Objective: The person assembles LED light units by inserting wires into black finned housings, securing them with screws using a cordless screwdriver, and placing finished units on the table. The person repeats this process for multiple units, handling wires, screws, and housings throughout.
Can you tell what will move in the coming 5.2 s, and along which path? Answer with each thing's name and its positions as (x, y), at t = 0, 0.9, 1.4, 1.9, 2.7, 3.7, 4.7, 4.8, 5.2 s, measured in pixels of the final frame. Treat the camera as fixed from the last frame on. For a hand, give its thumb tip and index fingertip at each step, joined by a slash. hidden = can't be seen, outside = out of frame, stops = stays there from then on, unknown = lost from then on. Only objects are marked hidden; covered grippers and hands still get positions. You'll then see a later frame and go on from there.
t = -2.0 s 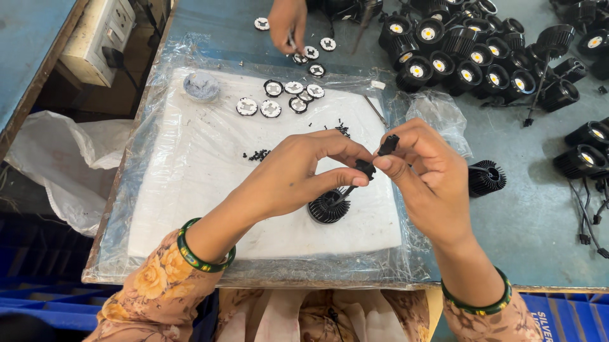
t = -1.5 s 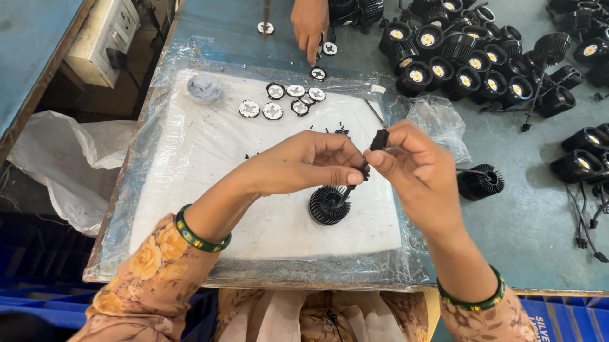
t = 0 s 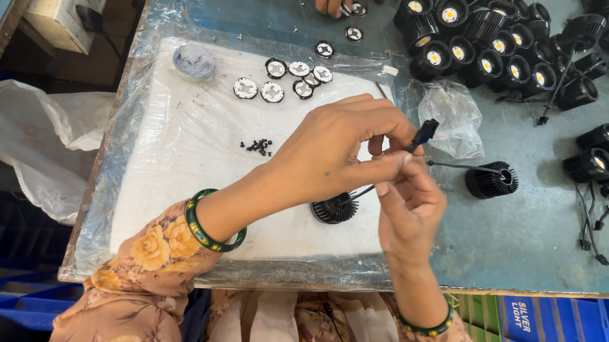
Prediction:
black finned LED housing with cable: (334, 207) (336, 209) (334, 208) (333, 211) (331, 211) (331, 212) (333, 220) stops
left hand: (401, 162)/(402, 147) (402, 165)/(409, 154) (398, 169)/(404, 158) (399, 181)/(408, 168) (333, 209)/(337, 196) (313, 236)/(324, 210) (319, 237)/(326, 222) (321, 239)/(325, 223) (320, 245)/(328, 226)
right hand: (380, 185)/(389, 159) (341, 210)/(346, 199) (350, 209)/(359, 180) (341, 211)/(351, 187) (344, 215)/(351, 203) (332, 241)/(342, 219) (332, 247)/(341, 231) (333, 248)/(341, 231) (336, 251)/(343, 236)

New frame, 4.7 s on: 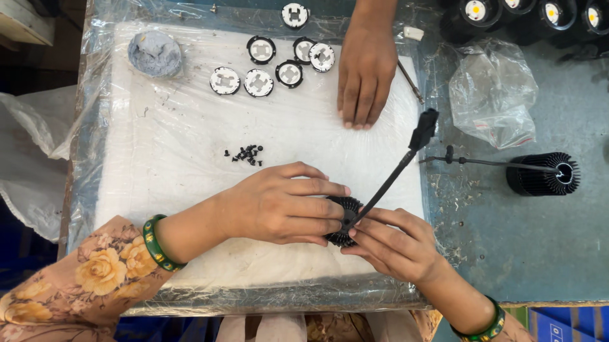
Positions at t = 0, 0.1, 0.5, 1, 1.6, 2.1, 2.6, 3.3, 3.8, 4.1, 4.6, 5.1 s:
black finned LED housing with cable: (344, 221) (343, 221) (346, 224) (353, 232) (347, 228) (341, 214) (350, 226) (349, 245) (353, 254) (342, 244) (339, 214) (347, 212)
left hand: (327, 243)/(334, 226) (329, 246)/(333, 228) (329, 252)/(337, 231) (334, 252)/(332, 238) (328, 251)/(329, 233) (323, 244)/(344, 188) (330, 255)/(342, 236) (334, 252)/(333, 251) (338, 262)/(325, 268) (329, 253)/(322, 255) (317, 237)/(340, 183) (261, 141)/(256, 130)
right hand: (344, 247)/(352, 232) (345, 248)/(352, 231) (348, 252)/(354, 237) (353, 258)/(361, 241) (350, 257)/(356, 240) (354, 244)/(380, 203) (347, 252)/(364, 229) (360, 261)/(363, 250) (357, 277)/(365, 266) (352, 262)/(357, 254) (344, 242)/(350, 215) (352, 236)/(351, 226)

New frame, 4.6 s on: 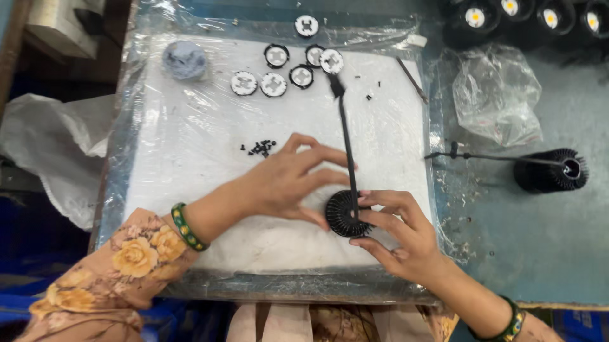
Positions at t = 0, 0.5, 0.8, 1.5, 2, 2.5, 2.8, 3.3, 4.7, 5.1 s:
black finned LED housing with cable: (348, 214) (357, 213) (354, 214) (337, 214) (323, 210) (323, 207) (326, 209) (335, 209) (363, 167) (374, 166)
green and black electric screwdriver: hidden hidden hidden hidden hidden hidden hidden hidden outside (402, 15)
left hand: (327, 235)/(349, 182) (275, 143)/(270, 133) (289, 142)/(284, 138) (331, 216)/(338, 207) (314, 208)/(320, 203) (322, 204)/(331, 176) (325, 209)/(334, 179) (333, 209)/(340, 181) (354, 167)/(381, 136) (384, 205)/(392, 137)
right hand: (354, 243)/(359, 215) (361, 237)/(360, 225) (351, 244)/(366, 189) (331, 239)/(348, 184) (314, 240)/(332, 182) (321, 241)/(335, 181) (326, 242)/(337, 182) (331, 238)/(349, 186) outside unknown

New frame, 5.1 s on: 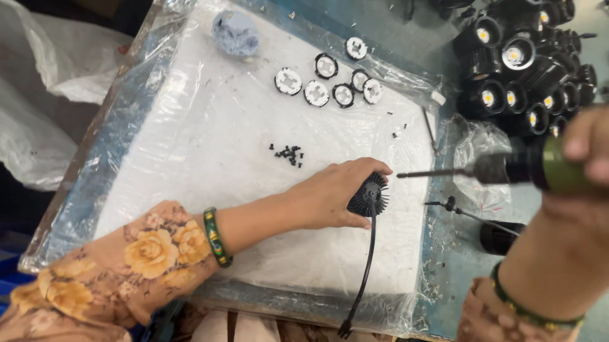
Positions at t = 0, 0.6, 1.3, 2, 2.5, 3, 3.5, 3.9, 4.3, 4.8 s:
black finned LED housing with cable: (367, 195) (369, 196) (370, 198) (372, 197) (372, 198) (378, 215) (376, 209) (376, 213) (370, 201) (361, 194)
green and black electric screwdriver: (433, 69) (518, 195) (514, 200) (507, 183) (504, 186) (498, 235) (484, 222) (489, 227) (474, 196) (589, 150)
left hand: (367, 233)/(391, 174) (365, 228)/(389, 178) (366, 229)/(389, 180) (368, 229)/(390, 180) (371, 230)/(391, 178) (378, 245)/(390, 189) (376, 235)/(387, 181) (374, 239)/(385, 185) (368, 229)/(383, 178) (374, 202)/(375, 173)

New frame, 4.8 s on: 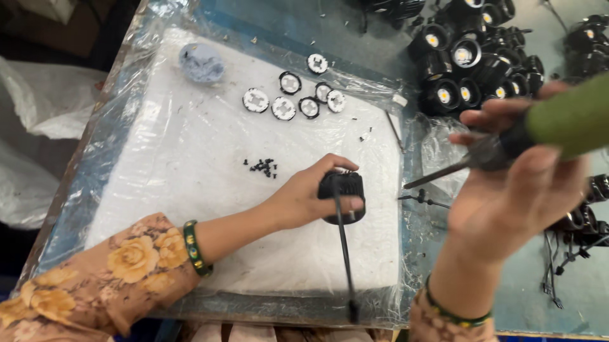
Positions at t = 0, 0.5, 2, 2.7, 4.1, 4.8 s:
black finned LED housing with cable: (342, 198) (334, 203) (322, 220) (522, 266) (552, 216) hidden
black finned LED housing with cable: (473, 222) (473, 222) (473, 222) (473, 222) (473, 222) (495, 220)
green and black electric screwdriver: (533, 133) hidden (461, 73) (461, 73) (461, 73) hidden
left hand: (354, 204)/(353, 176) (338, 176)/(353, 184) (332, 192)/(339, 191) (306, 210)/(316, 187) (297, 215)/(305, 206) (326, 197)/(336, 191)
right hand: (535, 153)/(541, 112) (316, 239)/(367, 196) (294, 232)/(340, 200) (492, 254)/(548, 268) (523, 206)/(578, 219) (465, 218)/(507, 204)

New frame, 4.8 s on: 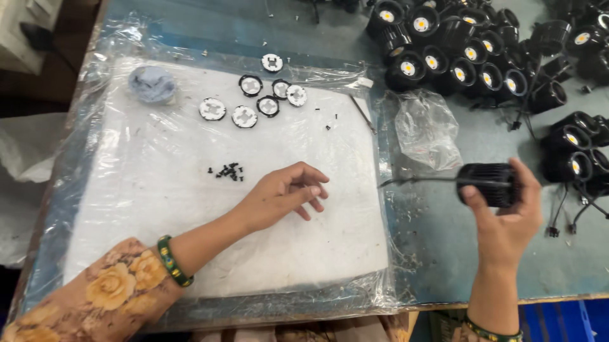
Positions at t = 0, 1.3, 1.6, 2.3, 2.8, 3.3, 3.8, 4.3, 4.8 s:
black finned LED housing with cable: (488, 184) (315, 205) (313, 204) (311, 206) (306, 204) (307, 204) (305, 204) stops
left hand: (313, 193)/(324, 185) (305, 185)/(323, 172) (314, 183)/(327, 165) (397, 138)/(394, 124) (398, 137)/(399, 121) (394, 139)/(395, 127) (397, 142)/(395, 124) (393, 145)/(392, 130) (398, 139)/(389, 118)
right hand: (462, 189)/(502, 166) (344, 201)/(349, 200) (338, 193)/(344, 191) (389, 168)/(377, 147) (397, 155)/(397, 137) (382, 173)/(389, 148) (385, 174)/(388, 145) (375, 178)/(390, 157) (332, 201)/(339, 191)

